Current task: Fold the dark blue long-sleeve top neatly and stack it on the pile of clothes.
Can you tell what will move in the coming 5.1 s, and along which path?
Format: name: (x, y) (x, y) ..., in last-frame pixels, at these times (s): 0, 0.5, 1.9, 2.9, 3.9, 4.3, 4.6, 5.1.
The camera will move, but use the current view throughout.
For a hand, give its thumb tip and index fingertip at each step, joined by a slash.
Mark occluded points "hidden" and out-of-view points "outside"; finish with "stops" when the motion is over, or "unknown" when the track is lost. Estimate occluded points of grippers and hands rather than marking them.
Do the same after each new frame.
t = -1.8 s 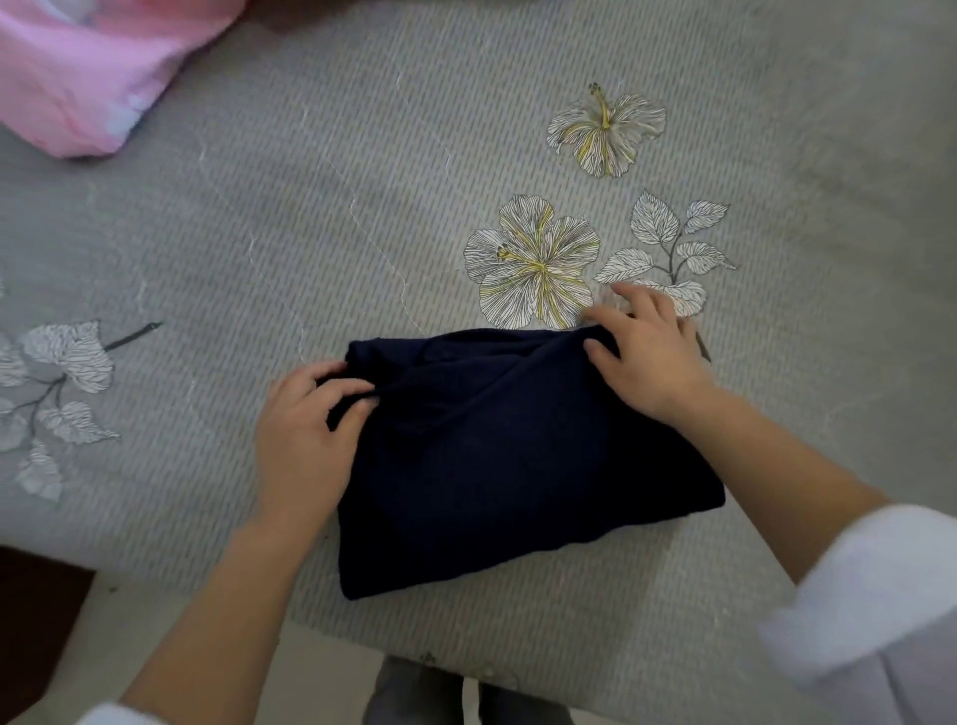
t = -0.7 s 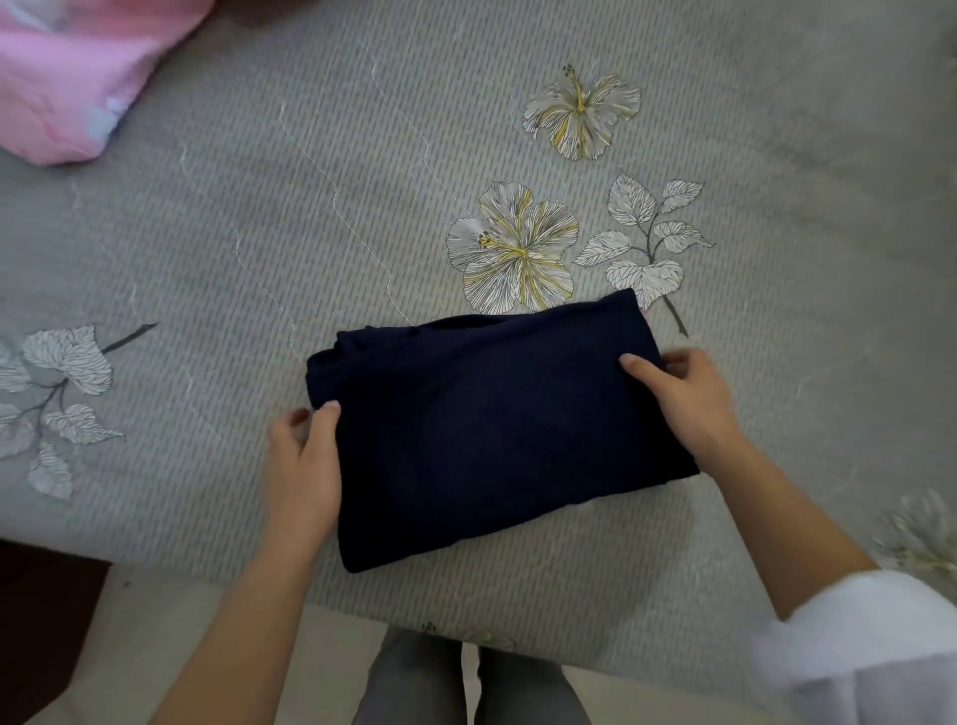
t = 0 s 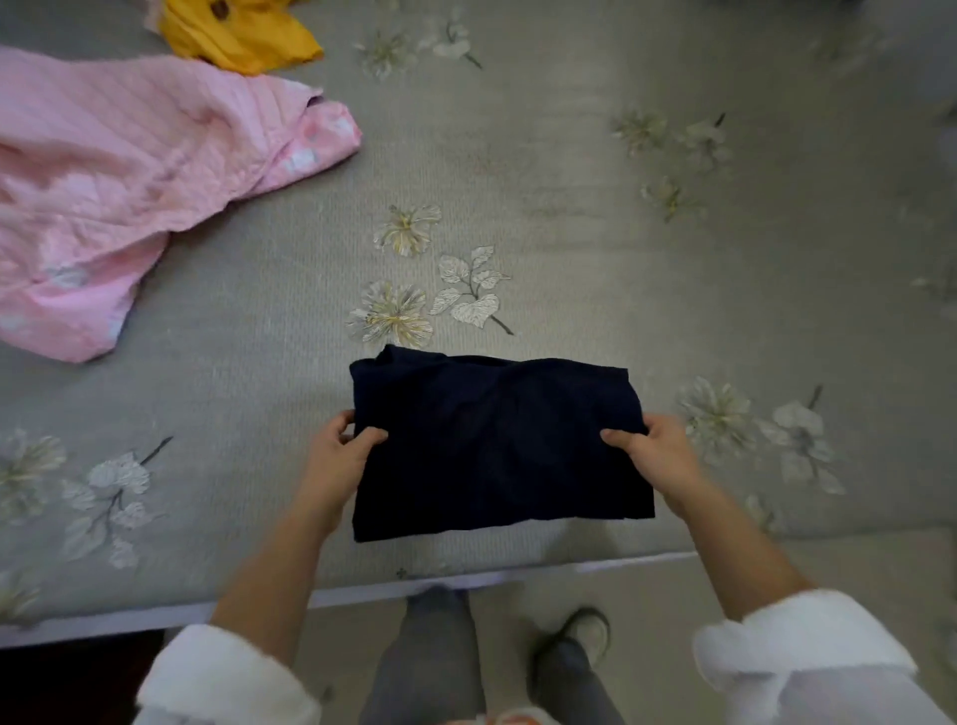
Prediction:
dark blue long-sleeve top: (501, 444) outside outside outside outside outside outside outside
left hand: (381, 426)/(377, 411) (836, 521)/(821, 497) outside outside outside outside outside outside
right hand: (600, 433)/(600, 426) outside outside outside outside outside outside outside

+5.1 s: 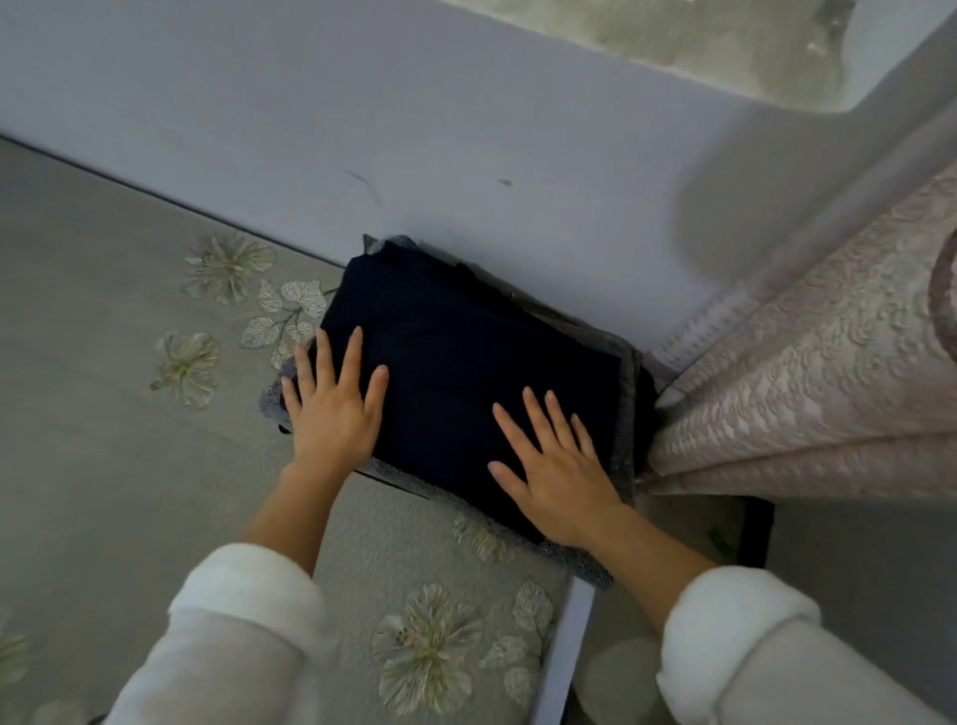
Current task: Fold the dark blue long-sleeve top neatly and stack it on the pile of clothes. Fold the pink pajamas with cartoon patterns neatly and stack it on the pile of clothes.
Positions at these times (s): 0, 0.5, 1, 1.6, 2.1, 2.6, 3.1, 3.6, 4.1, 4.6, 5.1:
dark blue long-sleeve top: (471, 381) (455, 413) (526, 598) hidden hidden hidden hidden hidden hidden hidden hidden
left hand: (381, 369)/(354, 328) (397, 406)/(355, 369) outside unknown
right hand: (494, 460)/(501, 399) (506, 473)/(505, 410) outside unknown

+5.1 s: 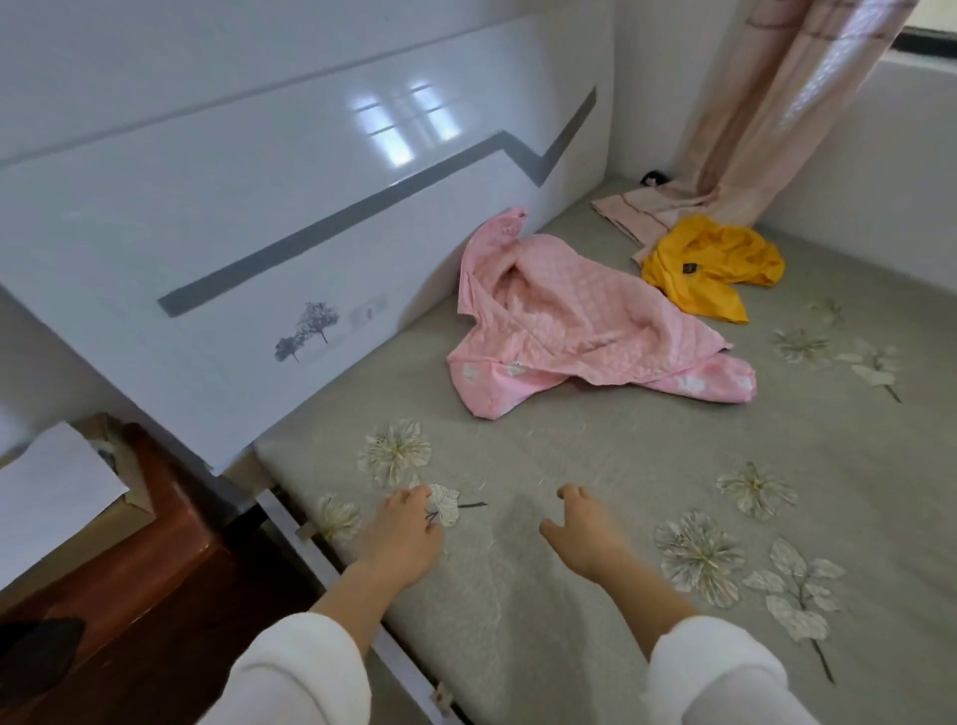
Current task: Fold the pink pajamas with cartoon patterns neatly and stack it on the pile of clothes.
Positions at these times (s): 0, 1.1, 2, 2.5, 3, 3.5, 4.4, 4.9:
pink cartoon-pattern pajamas: (583, 318) (571, 329) (585, 526) (605, 556) (641, 547) (627, 531) (598, 515) (623, 512)
left hand: (434, 517)/(428, 483) (463, 446)/(441, 417) (458, 480)/(463, 493) (490, 482)/(484, 476) (631, 544)/(641, 503) (574, 529)/(577, 491) (574, 418)/(550, 390) (591, 395)/(604, 381)
right hand: (541, 518)/(561, 486) (531, 395)/(529, 390) (610, 702)/(591, 674) (709, 724)/outside (721, 662)/(715, 664) (627, 539)/(652, 517) (670, 460)/(678, 440) (728, 504)/(735, 517)

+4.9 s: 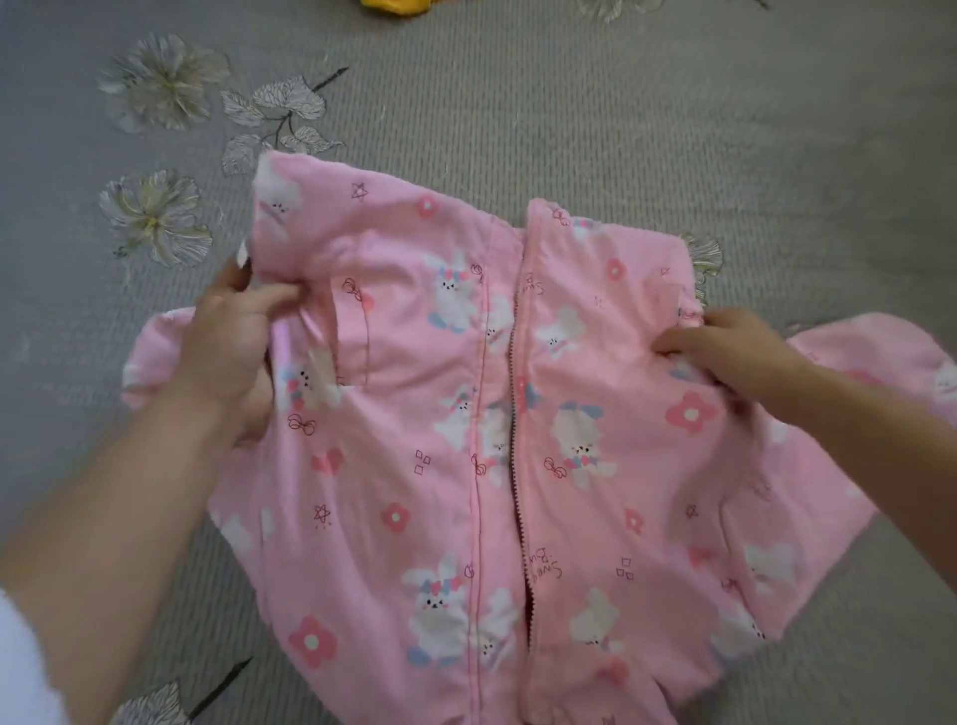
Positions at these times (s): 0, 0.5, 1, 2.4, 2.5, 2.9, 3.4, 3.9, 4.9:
pink cartoon-pattern pajamas: (501, 441) (504, 428) (496, 423) (507, 450) (506, 457) (503, 513) (494, 471) (494, 422) (493, 403)
left hand: (309, 298)/(310, 250) (313, 219)/(276, 213) (436, 475)/(414, 413) (520, 577)/(525, 516) (520, 576)/(525, 515) (458, 571)/(506, 566) (456, 544)/(432, 503) (452, 429)/(448, 362) (543, 445)/(493, 365)
right hand: (652, 344)/(672, 358) (638, 289)/(691, 248) (523, 494)/(553, 495) outside outside outside (591, 443)/(610, 498) (548, 440)/(556, 372) (798, 337)/(801, 341)

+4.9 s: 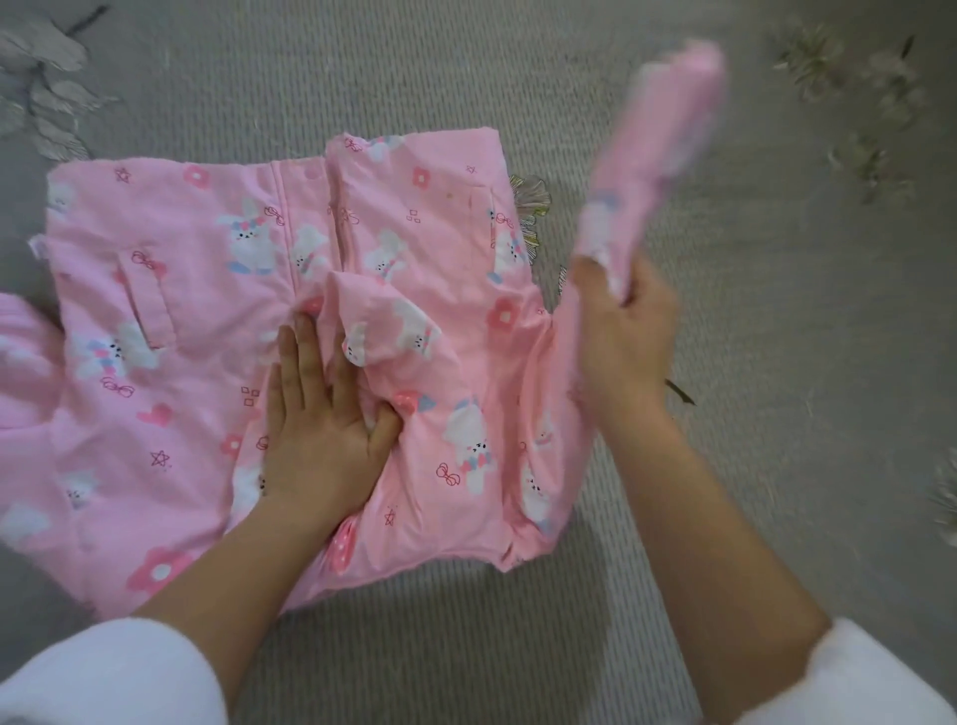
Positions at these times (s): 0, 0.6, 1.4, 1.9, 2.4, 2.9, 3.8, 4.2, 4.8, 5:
pink cartoon-pattern pajamas: (321, 366) (323, 369) (293, 399) (287, 410) (332, 400) (311, 403) (430, 641) (435, 559) (406, 519) (422, 503)
left hand: (393, 400)/(332, 329) (365, 389)/(323, 314) outside outside (284, 353)/(258, 295) (267, 448)/(242, 347) (252, 678)/(328, 658) (225, 622)/(226, 582) (246, 535)/(193, 445) (315, 472)/(282, 399)
right hand: (584, 260)/(583, 263) (392, 311)/(396, 267) (334, 357)/(324, 296) (314, 392)/(337, 316) (325, 391)/(336, 318) (396, 591)/(371, 476) outside/(531, 701) (525, 438)/(543, 376) (463, 472)/(477, 401) (495, 435)/(501, 376)

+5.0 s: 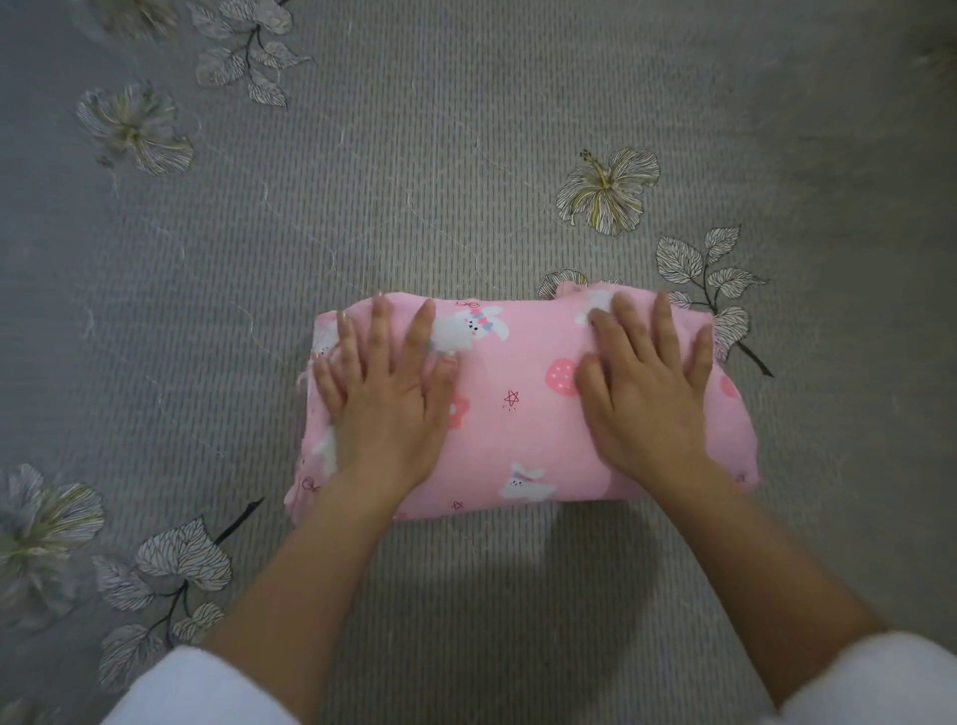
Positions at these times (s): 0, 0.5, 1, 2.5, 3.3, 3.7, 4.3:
pink cartoon-pattern pajamas: (520, 404) (517, 410) (524, 435) outside hidden hidden hidden
left hand: (448, 356)/(425, 300) (419, 365)/(416, 306) (366, 410)/(324, 385) outside unknown
right hand: (589, 359)/(598, 314) (622, 361)/(609, 311) (629, 410)/(659, 410) outside unknown

